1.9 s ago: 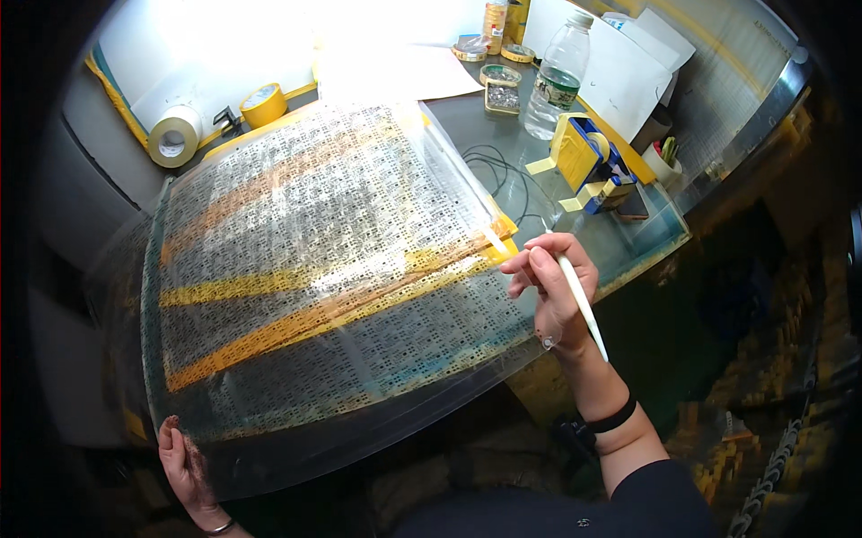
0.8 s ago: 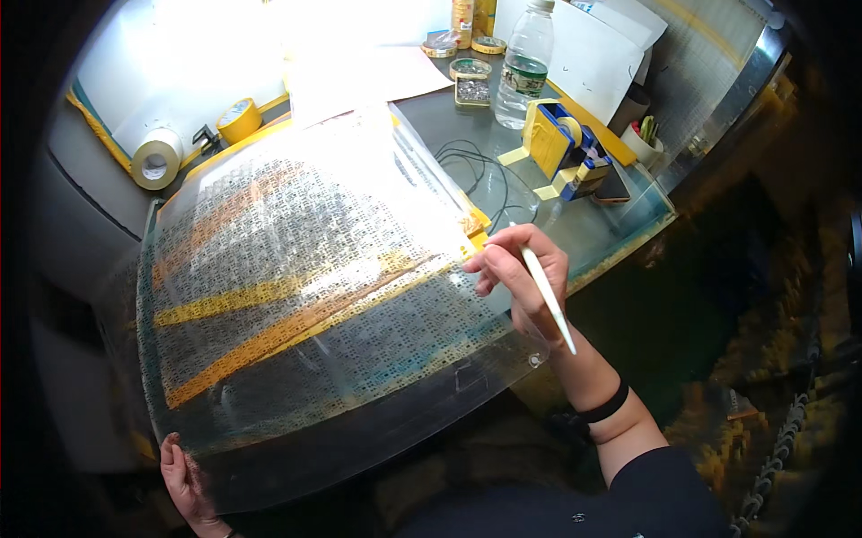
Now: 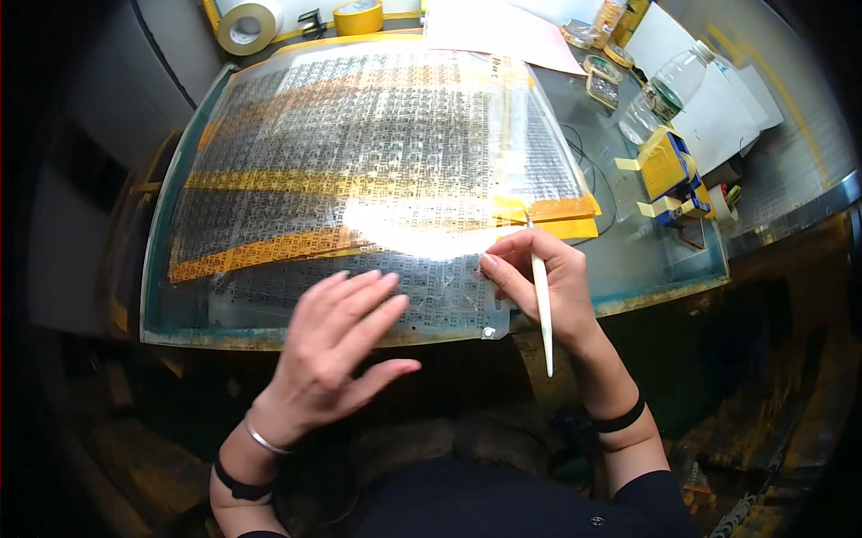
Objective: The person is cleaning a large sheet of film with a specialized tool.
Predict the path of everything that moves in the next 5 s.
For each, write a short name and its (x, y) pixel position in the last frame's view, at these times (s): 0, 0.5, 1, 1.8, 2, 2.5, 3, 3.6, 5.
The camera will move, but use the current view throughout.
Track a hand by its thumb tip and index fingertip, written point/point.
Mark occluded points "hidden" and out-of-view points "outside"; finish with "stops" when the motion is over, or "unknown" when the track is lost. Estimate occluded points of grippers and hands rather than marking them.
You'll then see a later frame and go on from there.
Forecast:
transparent film sheet with black printed pattern: (343, 172) (347, 175) (359, 194) (350, 200) (337, 206) (333, 202) (351, 185) (332, 182) (353, 183)
white pen-shaped scraper tool: (543, 299) (549, 304) (567, 293) (579, 282) (583, 280) (582, 284) (605, 261) (602, 263) (516, 271)
left hand: (405, 363)/(401, 300) (420, 356)/(437, 343) (434, 395)/(453, 391) (453, 410)/(469, 403) (458, 409)/(466, 402) (453, 410)/(462, 403) (316, 383)/(320, 378) (274, 372)/(274, 366) (355, 296)/(362, 275)
right hand: (485, 262)/(490, 255) (490, 265)/(495, 257) (511, 248)/(511, 237) (530, 242)/(532, 215) (533, 242)/(537, 214) (535, 244)/(539, 218) (567, 224)/(586, 195) (562, 231)/(579, 199) (439, 280)/(442, 275)

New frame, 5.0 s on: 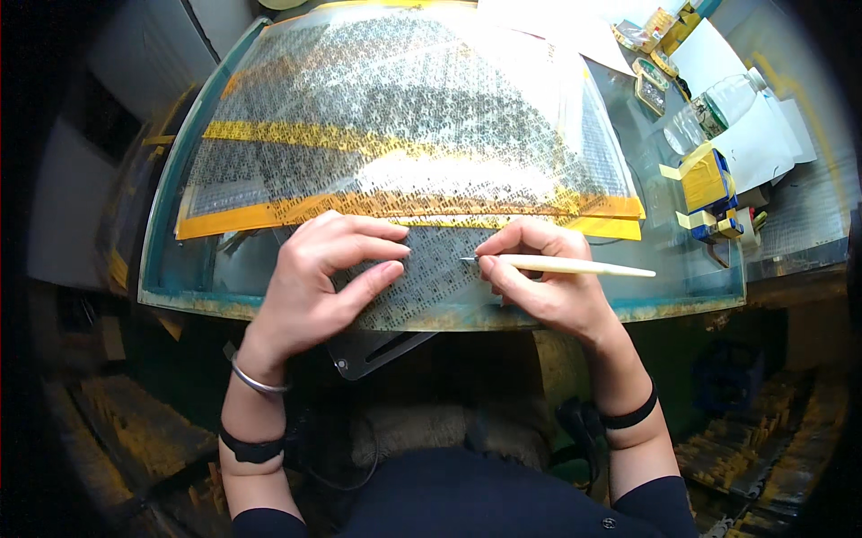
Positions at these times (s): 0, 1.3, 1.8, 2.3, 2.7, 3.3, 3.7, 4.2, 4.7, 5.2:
white pen-shaped scraper tool: (563, 265) (563, 268) (560, 264) (603, 277) (577, 292) (582, 294) (579, 299) (580, 298) (584, 292) (586, 285)
left hand: (388, 273)/(400, 250) (431, 261)/(430, 239) (434, 259)/(433, 240) (434, 272)/(433, 251) (436, 278)/(435, 263) (434, 273)/(444, 250) (440, 271)/(444, 251) stops
right hand: (483, 265)/(484, 260) (496, 262)/(495, 258) (493, 260)/(497, 259) (519, 255)/(523, 255) (502, 267)/(507, 265) stops

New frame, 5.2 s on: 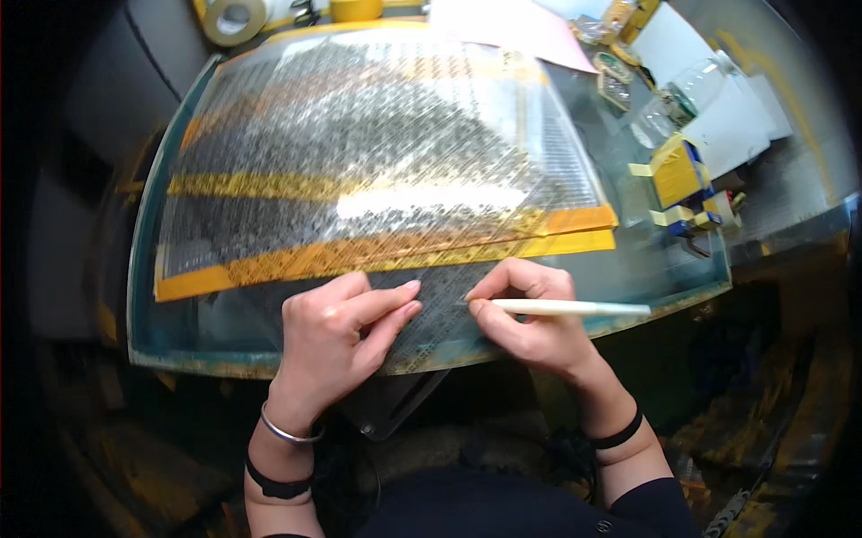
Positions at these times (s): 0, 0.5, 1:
white pen-shaped scraper tool: (556, 307) (488, 346) (651, 270)
left hand: (404, 309)/(406, 291) (405, 344)/(419, 319) (343, 319)/(330, 323)
right hand: (471, 302)/(473, 300) (434, 352)/(435, 338) (633, 241)/(628, 232)

